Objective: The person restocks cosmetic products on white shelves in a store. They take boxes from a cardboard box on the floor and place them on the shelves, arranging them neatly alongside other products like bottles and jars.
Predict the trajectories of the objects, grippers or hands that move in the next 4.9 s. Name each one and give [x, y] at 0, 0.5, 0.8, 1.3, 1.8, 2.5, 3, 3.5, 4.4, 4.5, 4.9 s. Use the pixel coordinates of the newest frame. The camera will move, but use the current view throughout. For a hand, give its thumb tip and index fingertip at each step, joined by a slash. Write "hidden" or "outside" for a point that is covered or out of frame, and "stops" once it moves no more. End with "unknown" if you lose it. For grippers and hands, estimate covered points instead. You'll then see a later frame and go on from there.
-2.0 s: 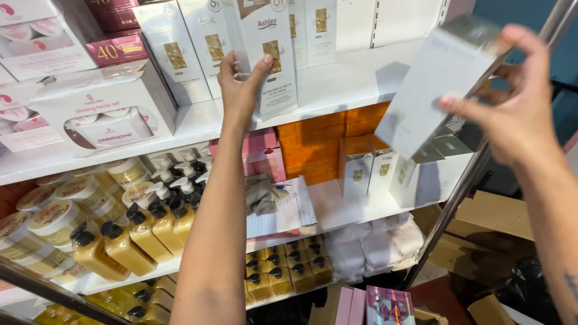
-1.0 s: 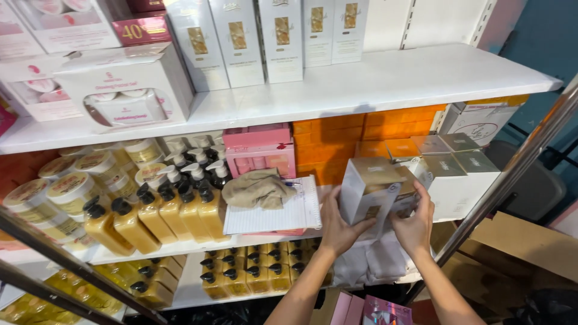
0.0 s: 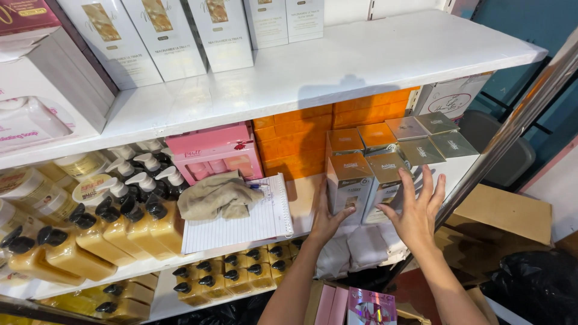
white and gold Ashley box: [385, 185] [396, 182] [392, 184] [377, 194] stops
white and gold Ashley box: [221, 23] [221, 23] [221, 23] [221, 23] [221, 23] [221, 23] outside [245, 4] [292, 7] stops
crumpled beige cloth: [218, 197] [218, 197] [218, 197] [215, 203] [212, 203] [173, 233] stops
spiral notebook: [239, 221] [239, 221] [239, 221] [260, 217] [252, 216] [240, 230] stops
left hand: [354, 210]/[322, 178] [363, 208]/[331, 173] [366, 210]/[327, 175] [263, 197]/[258, 174] [248, 201]/[243, 179] [231, 89]/[206, 50] [231, 59]/[180, 18] [213, 52]/[171, 4] [202, 44]/[152, 3] [198, 51]/[155, 5] [208, 58]/[161, 19]
right hand: [378, 210]/[401, 171] [384, 204]/[409, 165] [382, 202]/[417, 163] [305, 200]/[312, 187] [291, 200]/[294, 189] [268, 84]/[274, 34] [232, 40]/outside [233, 46]/outside [209, 45]/[166, 0] [215, 61]/[179, 21] [208, 59]/[194, 16]

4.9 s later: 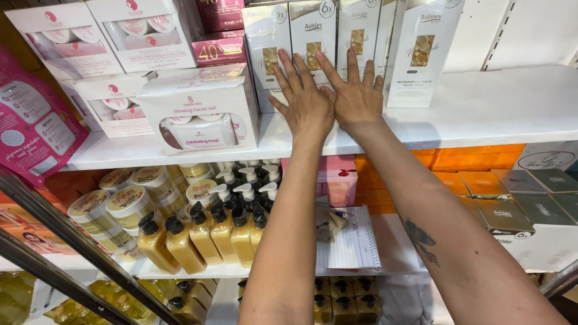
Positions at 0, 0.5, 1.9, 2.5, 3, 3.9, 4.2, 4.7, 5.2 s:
white and gold Ashley box: [313, 50] [320, 54] [339, 58] [350, 57] [347, 65] [373, 271] [369, 267] [385, 267] [414, 275]
white and gold Ashley box: [420, 51] [420, 51] [420, 51] [424, 54] [496, 107] [403, 228] [401, 220] [390, 200] [408, 199]
left hand: [323, 87]/[294, 55] [325, 87]/[311, 53] [347, 69]/[299, 44] [352, 73]/[303, 39] [354, 68]/[297, 38] [376, 289]/[336, 243] [373, 283]/[334, 240] [388, 286]/[349, 240] [418, 294]/[375, 246]
right hand: [320, 88]/[319, 53] [325, 88]/[331, 51] [372, 78]/[373, 32] [408, 55]/outside [465, 114]/outside [384, 244]/[409, 222] [394, 234]/[411, 213] [390, 223]/[388, 198] [420, 204]/[419, 182]

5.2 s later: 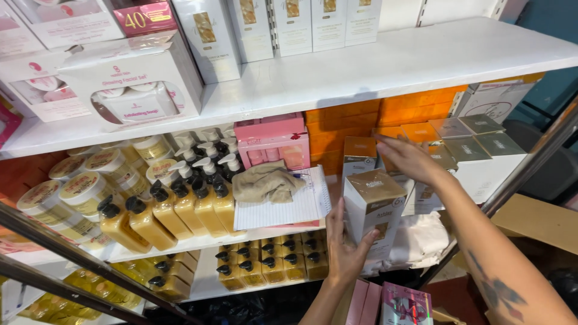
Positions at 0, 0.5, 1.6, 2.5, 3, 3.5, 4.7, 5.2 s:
white and gold Ashley box: [374, 217] [368, 199] [367, 181] [376, 190] stops
white and gold Ashley box: [363, 16] [363, 16] [363, 16] [363, 16] [363, 16] outside [377, 5] [378, 5]
left hand: [378, 233]/[340, 197] [367, 216]/[347, 190] [377, 203]/[341, 169] [334, 68]/[309, 33] [342, 67]/[318, 20] [340, 62]/[318, 19] [338, 64]/[316, 24] [335, 57]/[312, 21]
right hand: [379, 157]/[378, 138] [376, 212]/[360, 169] [384, 200]/[388, 141] [384, 110]/[380, 76] [362, 41]/outside [348, 20]/outside [383, 11]/[412, 12] [379, 16]/outside

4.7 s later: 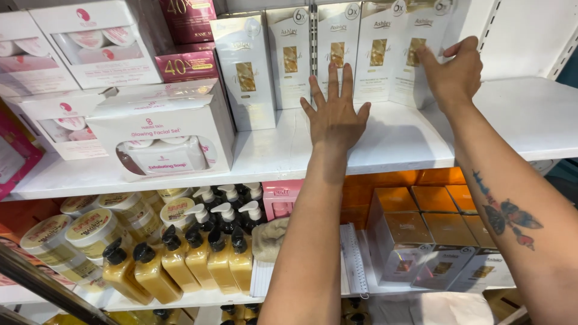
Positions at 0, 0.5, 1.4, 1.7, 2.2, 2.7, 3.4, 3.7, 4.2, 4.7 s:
white and gold Ashley box: [420, 52] [423, 53] [349, 69] [342, 67] [343, 71] [335, 78] [334, 77] [334, 78] [333, 78] [329, 77]
white and gold Ashley box: [377, 52] [377, 52] [390, 40] [382, 52] [382, 55] [376, 67] stops
left hand: [367, 106]/[346, 65] [364, 99]/[341, 62] [363, 69]/[311, 57] [358, 71]/[308, 64] [359, 71]/[308, 67] [354, 72]/[304, 66] [355, 72]/[307, 66] [355, 72]/[310, 67] [355, 73]/[304, 60] [346, 71]/[299, 62]
right hand: [418, 53]/[449, 54] [413, 58]/[466, 18] [382, 46]/[374, 44] [373, 57]/[405, 44] [374, 56]/[401, 53] [375, 60]/[401, 47] [377, 62]/[386, 51] [373, 66]/[380, 49] [368, 67]/[390, 44] [389, 56]/[382, 44]

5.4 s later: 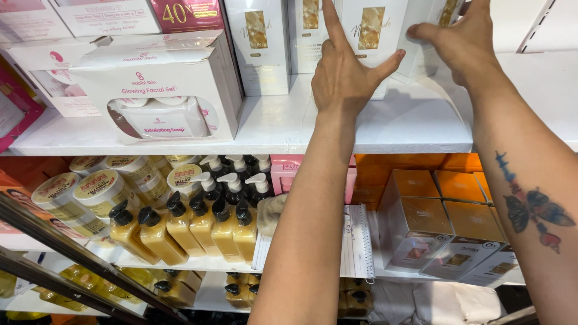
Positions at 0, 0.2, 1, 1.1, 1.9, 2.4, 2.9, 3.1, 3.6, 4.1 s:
white and gold Ashley box: [371, 31] [370, 30] [383, 25] [386, 25] outside [526, 254] [480, 227] [474, 215] [484, 223] [494, 220]
white and gold Ashley box: [429, 25] [422, 33] [464, 36] [493, 43] outside outside [563, 222] [539, 216] [519, 212] [521, 214]
left hand: [404, 55]/[322, 1] [401, 55]/[324, 1] [414, 50]/outside [415, 52]/outside [546, 250]/outside [452, 267]/[525, 231] [435, 213]/[484, 199] [427, 208]/[464, 187] [466, 205]/[458, 170] [515, 268]/[473, 197]
right hand: [410, 33]/outside [423, 32]/outside [467, 46]/outside [503, 53]/outside outside outside outside/[559, 205] [560, 192]/[536, 198] [530, 184]/[528, 178] [538, 186]/[535, 181]

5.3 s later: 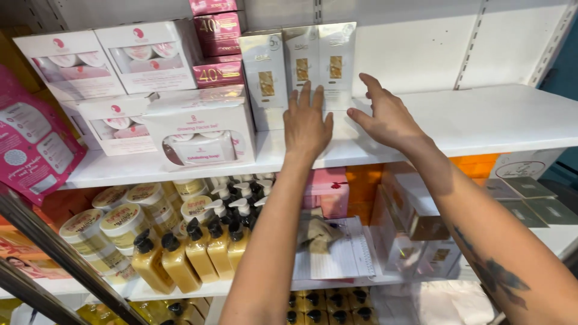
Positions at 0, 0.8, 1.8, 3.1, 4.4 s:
white and gold Ashley box: [336, 68] [350, 68] [348, 67] [357, 60] [368, 64]
white and gold Ashley box: [303, 66] [303, 66] [303, 66] [301, 73] [324, 79]
left hand: [331, 116]/[318, 86] [323, 110]/[310, 84] [282, 103]/[264, 64] [281, 111]/[268, 60] [328, 104]/[309, 55]
right hand: [350, 113]/[364, 76] [354, 94]/[383, 68] [337, 83]/[339, 61] [296, 61]/[298, 32] [355, 49]/[372, 29]

